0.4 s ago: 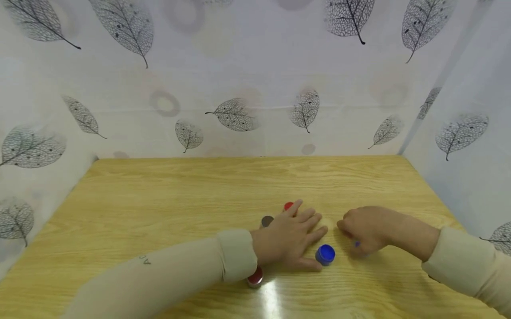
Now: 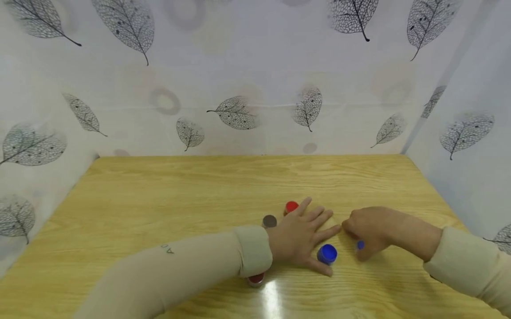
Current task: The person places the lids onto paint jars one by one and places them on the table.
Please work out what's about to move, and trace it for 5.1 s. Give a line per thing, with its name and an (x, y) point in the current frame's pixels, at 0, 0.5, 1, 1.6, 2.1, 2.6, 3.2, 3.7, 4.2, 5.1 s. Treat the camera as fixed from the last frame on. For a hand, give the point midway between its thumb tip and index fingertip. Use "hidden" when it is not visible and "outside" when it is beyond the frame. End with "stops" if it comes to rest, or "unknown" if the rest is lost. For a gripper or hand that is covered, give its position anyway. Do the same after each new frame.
blue paint jar: (327, 254) (327, 254) (323, 251) (284, 237) (271, 234) (267, 233) (268, 236) (269, 236) (270, 237) (275, 232)
blue jar lid: (361, 245) (370, 244) (366, 240) (339, 225) (304, 212) (274, 225) (269, 231) (269, 231) (271, 233) (273, 229)
left hand: (337, 251) (346, 251) (336, 250) (298, 239) (286, 236) (279, 240) (283, 235) (283, 230) (285, 231) (286, 235)
right hand: (359, 249) (372, 248) (367, 240) (337, 226) (302, 217) (276, 229) (269, 235) stops

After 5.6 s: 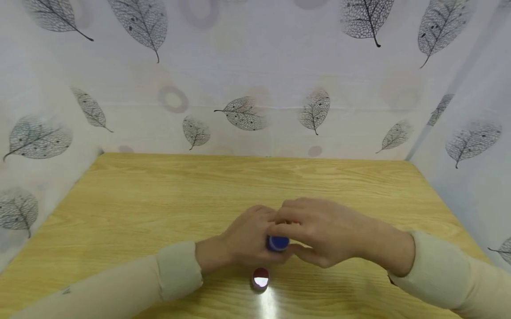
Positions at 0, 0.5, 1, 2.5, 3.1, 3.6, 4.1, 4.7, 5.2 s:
blue paint jar: (277, 245) (278, 243) (278, 242) (270, 250) (273, 242) (277, 235) (272, 254) (272, 248) (275, 237)
left hand: (292, 242) (290, 241) (291, 239) (286, 248) (286, 240) (287, 236) (285, 256) (290, 248) (286, 240)
right hand: (279, 242) (278, 241) (277, 238) (273, 247) (270, 239) (276, 233) (271, 252) (271, 248) (273, 235)

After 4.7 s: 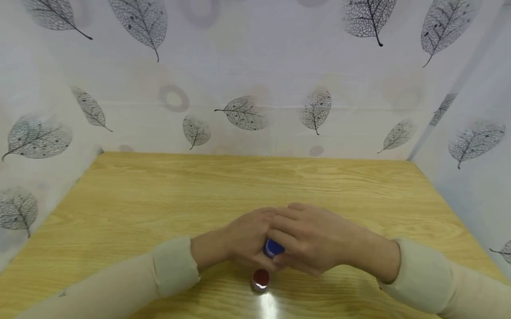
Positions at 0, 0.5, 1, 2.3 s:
blue paint jar: (272, 249) (275, 238) (269, 245) (264, 250)
blue jar lid: (275, 247) (277, 236) (270, 243) (267, 248)
right hand: (272, 249) (274, 236) (265, 240) (262, 245)

